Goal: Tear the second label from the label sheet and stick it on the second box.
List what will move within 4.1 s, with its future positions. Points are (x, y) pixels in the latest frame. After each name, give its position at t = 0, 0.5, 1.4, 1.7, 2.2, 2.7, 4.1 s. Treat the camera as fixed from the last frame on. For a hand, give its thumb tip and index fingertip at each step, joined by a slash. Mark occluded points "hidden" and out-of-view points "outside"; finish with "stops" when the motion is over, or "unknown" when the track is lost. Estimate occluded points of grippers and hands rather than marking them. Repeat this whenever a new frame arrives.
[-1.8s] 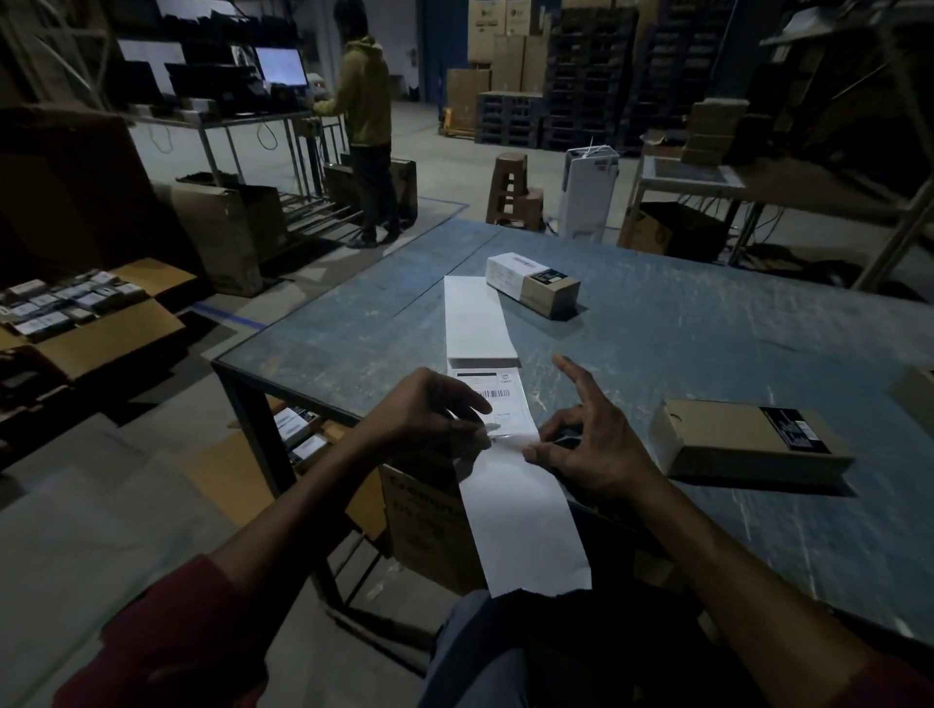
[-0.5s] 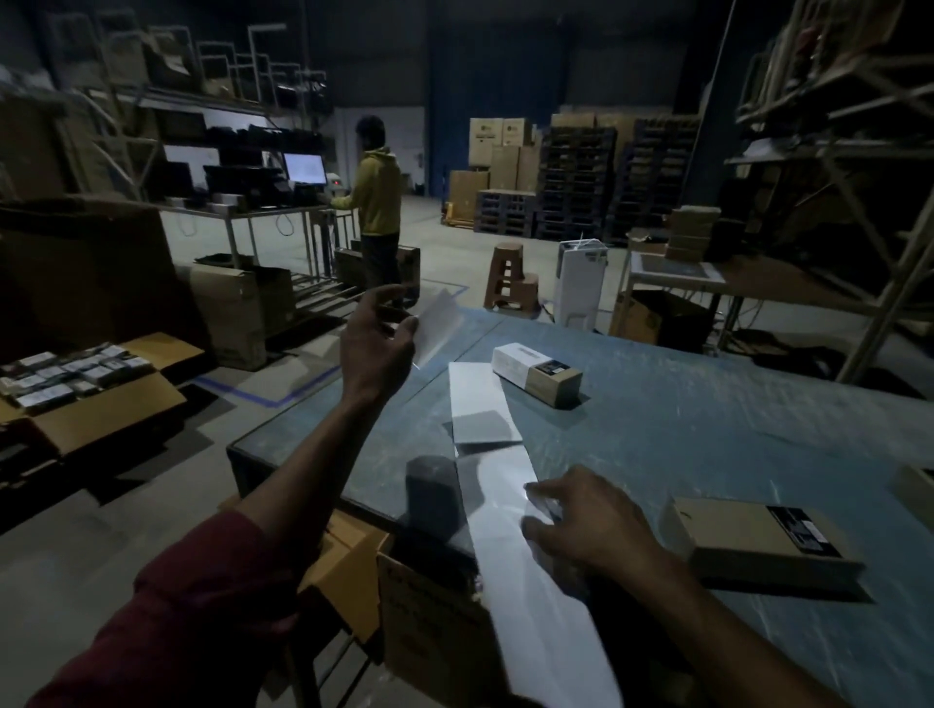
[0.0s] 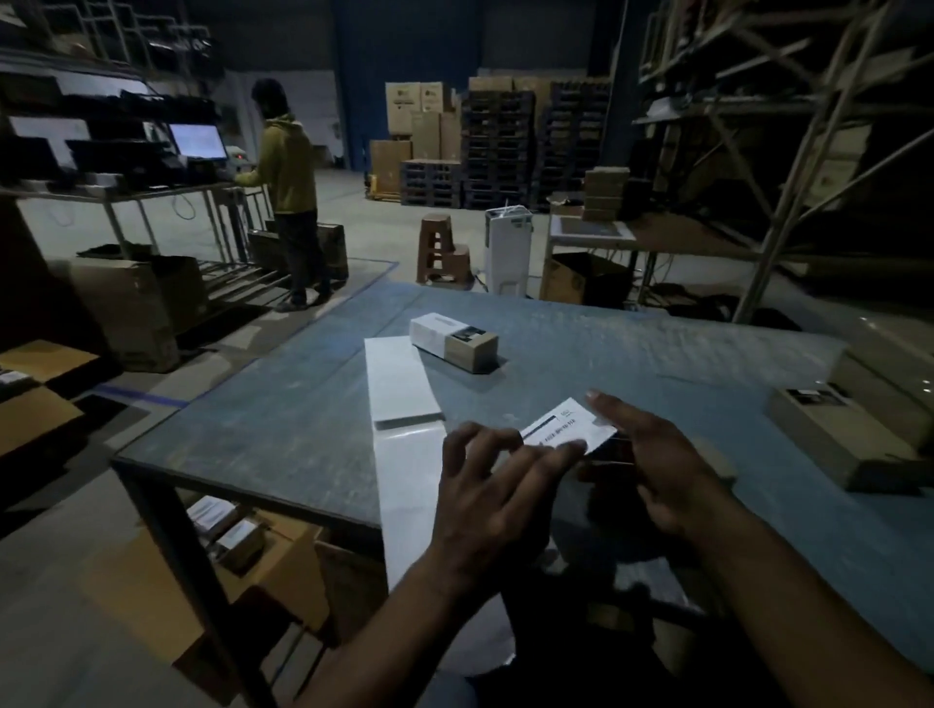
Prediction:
white barcode shipping label: (563, 432) (681, 412) (653, 457) (646, 458) (646, 455) (643, 454) (644, 466)
small brown box with black sticker: (703, 464) (669, 477) (658, 473) stops
left hand: (548, 462)/(565, 434) (632, 491)/(596, 411) (618, 511)/(556, 386) (623, 513)/(558, 387) (624, 516)/(560, 391) (621, 514)/(560, 393) (616, 514)/(599, 441)
right hand: (577, 401)/(569, 435) (713, 423)/(714, 431) (687, 469)/(679, 471) (680, 469)/(674, 474) (680, 467)/(675, 471) (677, 465)/(672, 471) (666, 471)/(686, 454)

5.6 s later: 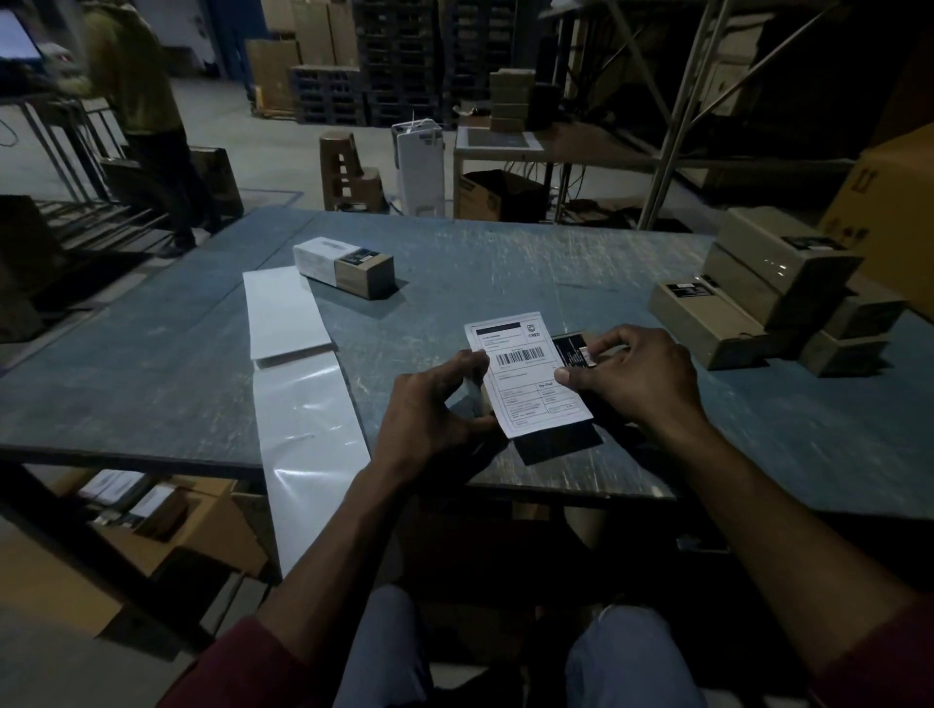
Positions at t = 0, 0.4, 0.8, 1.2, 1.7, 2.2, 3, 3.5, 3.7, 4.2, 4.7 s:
white barcode shipping label: (525, 374) (522, 373) (518, 351) (505, 344) (459, 377) (448, 376) (446, 382) (446, 386) (452, 385) (455, 378) (466, 385)
small brown box with black sticker: (540, 377) (537, 373) (534, 350) (531, 341) (495, 353) (476, 357) (477, 366) (477, 365) (484, 363) (492, 360) (498, 367)
left hand: (507, 421)/(493, 351) (507, 412)/(480, 333) (480, 402)/(448, 291) (442, 390)/(428, 302) (457, 366)/(427, 312) (455, 367)/(414, 284) (444, 383)/(417, 300) (461, 391)/(403, 295) (475, 385)/(421, 286) (463, 324)/(439, 278) (444, 315)/(447, 300)
right hand: (554, 373)/(592, 358) (531, 347)/(571, 312) (552, 335)/(554, 317) (540, 341)/(554, 314) (496, 366)/(515, 315) (488, 372)/(494, 305) (474, 387)/(485, 295) (481, 376)/(511, 260) (482, 367)/(517, 267) (495, 343)/(531, 269) (506, 334)/(535, 281)

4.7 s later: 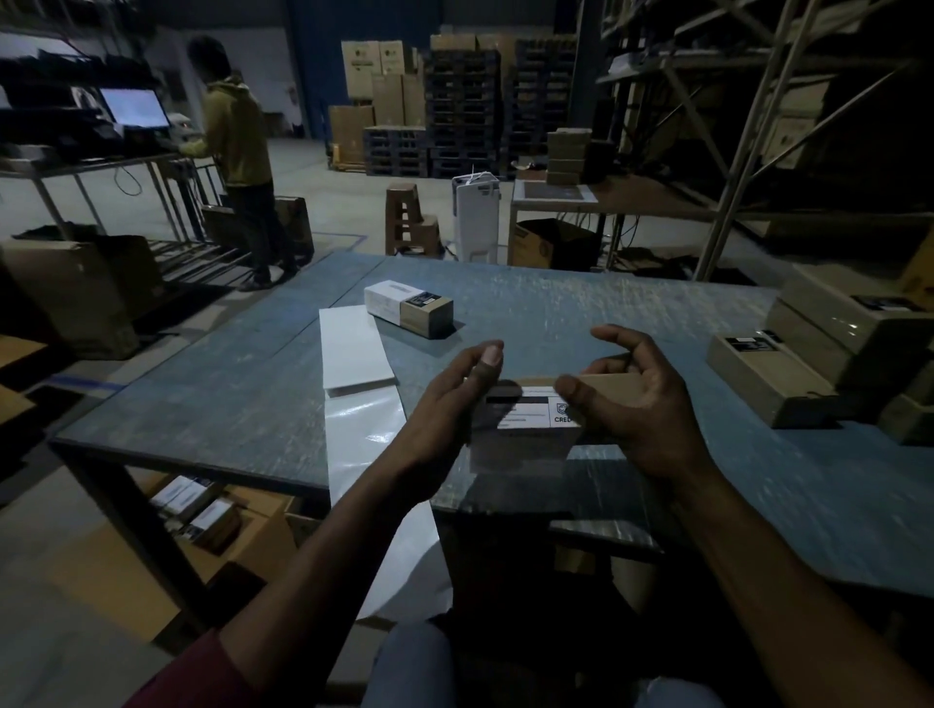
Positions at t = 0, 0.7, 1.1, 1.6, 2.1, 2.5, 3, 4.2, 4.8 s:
white barcode shipping label: (524, 423) (536, 430) (540, 429) (540, 441) (530, 450) (531, 426) (535, 424) (530, 399) (530, 398)
small brown box with black sticker: (556, 409) (563, 415) (568, 420) (571, 429) (559, 435) (560, 414) (558, 415) (558, 431) (550, 436)
left hand: (508, 357)/(509, 344) (497, 341)/(509, 361) (525, 366)/(520, 361) (547, 364)/(524, 383) (531, 428)/(520, 386) (537, 402)/(522, 387) (527, 433)/(521, 381) (511, 457)/(511, 389) (507, 460)/(508, 397)
right hand: (565, 378)/(593, 330) (573, 385)/(586, 371) (570, 380)/(587, 385) (557, 380)/(602, 367) (555, 424)/(590, 359) (552, 407)/(594, 353) (558, 417)/(613, 336) (585, 469)/(569, 373) (580, 471)/(553, 400)

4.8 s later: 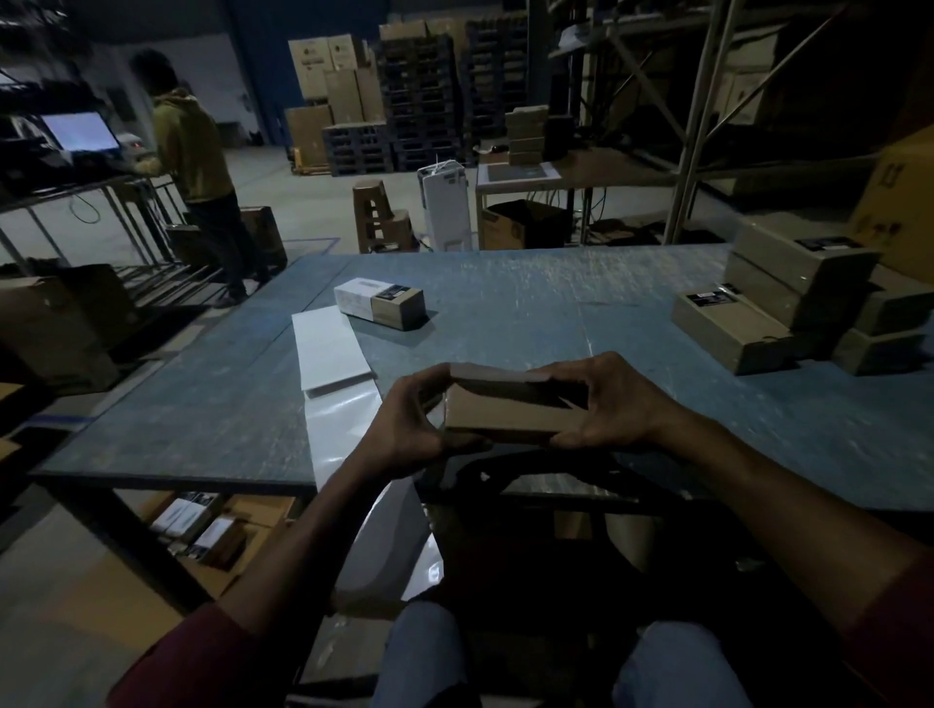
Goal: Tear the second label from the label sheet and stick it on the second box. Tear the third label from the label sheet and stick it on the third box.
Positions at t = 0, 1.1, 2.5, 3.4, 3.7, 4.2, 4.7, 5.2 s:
white barcode shipping label: (498, 374) (506, 393) (496, 372) (449, 321) (431, 296) stops
small brown box with black sticker: (520, 407) (520, 412) (518, 383) (470, 327) (451, 302) (440, 303) stops
small brown box with black sticker: (733, 330) (733, 330) (733, 330) (733, 330) (733, 330) (733, 330) (733, 330) (714, 323)
left hand: (481, 435)/(477, 375) (479, 432)/(480, 377) (487, 405)/(446, 304) (399, 363)/(369, 310) (355, 356)/(344, 337) (355, 360)/(348, 347) (338, 373)/(334, 364) (575, 385)/(555, 360)
right hand: (550, 436)/(520, 373) (551, 429)/(528, 378) (535, 413)/(545, 406) (474, 346)/(476, 317) (445, 308)/(452, 287) (432, 311)/(442, 294) (432, 371)/(438, 357) (685, 344)/(726, 306)

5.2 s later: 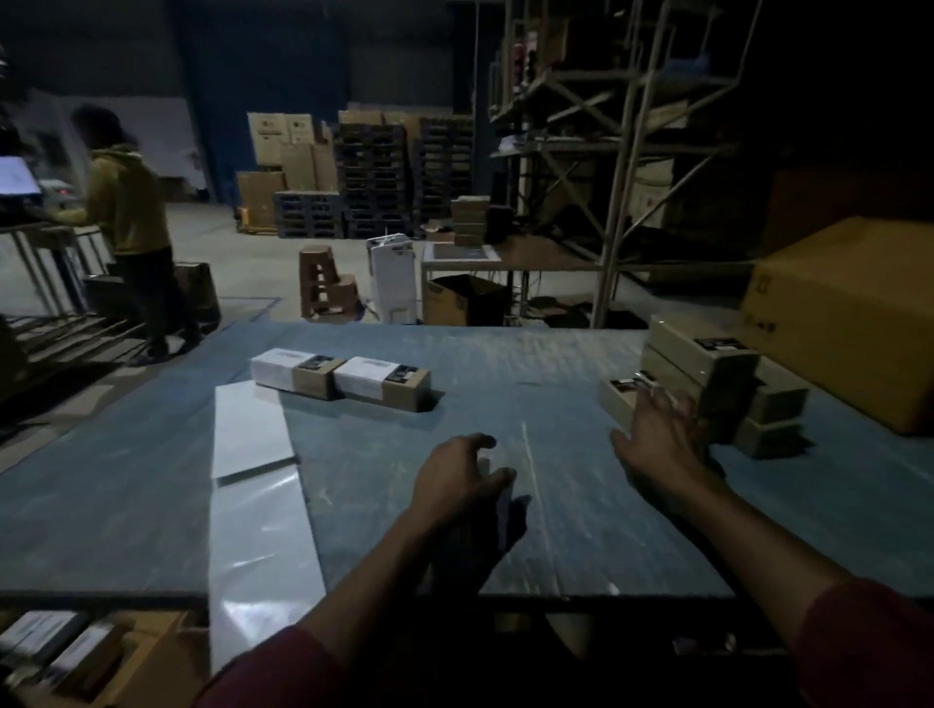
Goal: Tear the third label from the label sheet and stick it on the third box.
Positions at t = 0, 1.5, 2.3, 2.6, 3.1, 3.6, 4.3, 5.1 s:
long white label sheet strip: (260, 504) (225, 484) (207, 431) (198, 452) (215, 447) (181, 470) (172, 479) (168, 482)
white barcode shipping label: hidden hidden (154, 452) (154, 452) (154, 452) (154, 452) (180, 457) (175, 452)
small brown box with black sticker: (636, 404) (483, 451) stops
left hand: (510, 471)/(491, 444) (185, 386)/(196, 380) (184, 356)/(186, 357) (184, 362)/(180, 359) (207, 391)/(200, 384) (173, 464)/(170, 450) (192, 488)/(175, 477) (178, 485)/(177, 472)
right hand: (610, 429)/(644, 394) (272, 427)/(287, 379) (219, 315)/(236, 312) (199, 393)/(203, 371) (233, 411)/(240, 416) (194, 478)/(198, 451) (166, 509)/(204, 485) (161, 484)/(184, 459)

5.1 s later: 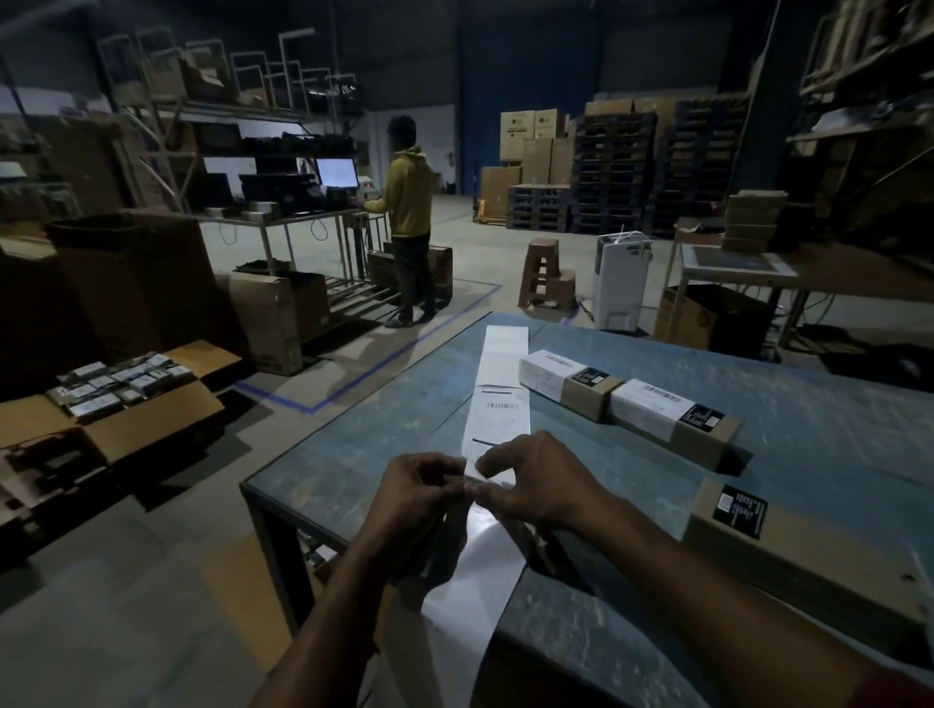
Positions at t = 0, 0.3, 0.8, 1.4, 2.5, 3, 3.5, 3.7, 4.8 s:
long white label sheet strip: (492, 504) (491, 508) (490, 512) (489, 507) (484, 482) (481, 472) (480, 482) stops
white barcode shipping label: (492, 464) (487, 466) (485, 469) (497, 435) (503, 401) (527, 346) (530, 373) (547, 414) outside
small brown box with black sticker: (803, 562) (803, 562) (803, 562) (803, 562) (803, 562) (803, 562) (803, 562) (803, 562) (756, 543)
left hand: (468, 485)/(471, 473) (471, 481)/(475, 477) (472, 481)/(478, 479) (466, 464)/(459, 410) (532, 467)/(493, 412) (530, 454)/(480, 469) (503, 367)/(531, 419) (534, 431)/(540, 427) (770, 562)/(771, 459)
right hand: (463, 485)/(476, 459) (464, 475)/(472, 465) (476, 465)/(479, 471) (504, 405)/(505, 410) (516, 361)/(519, 366) (558, 304)/(553, 303) (564, 375)/(549, 357) (566, 482)/(551, 453) outside

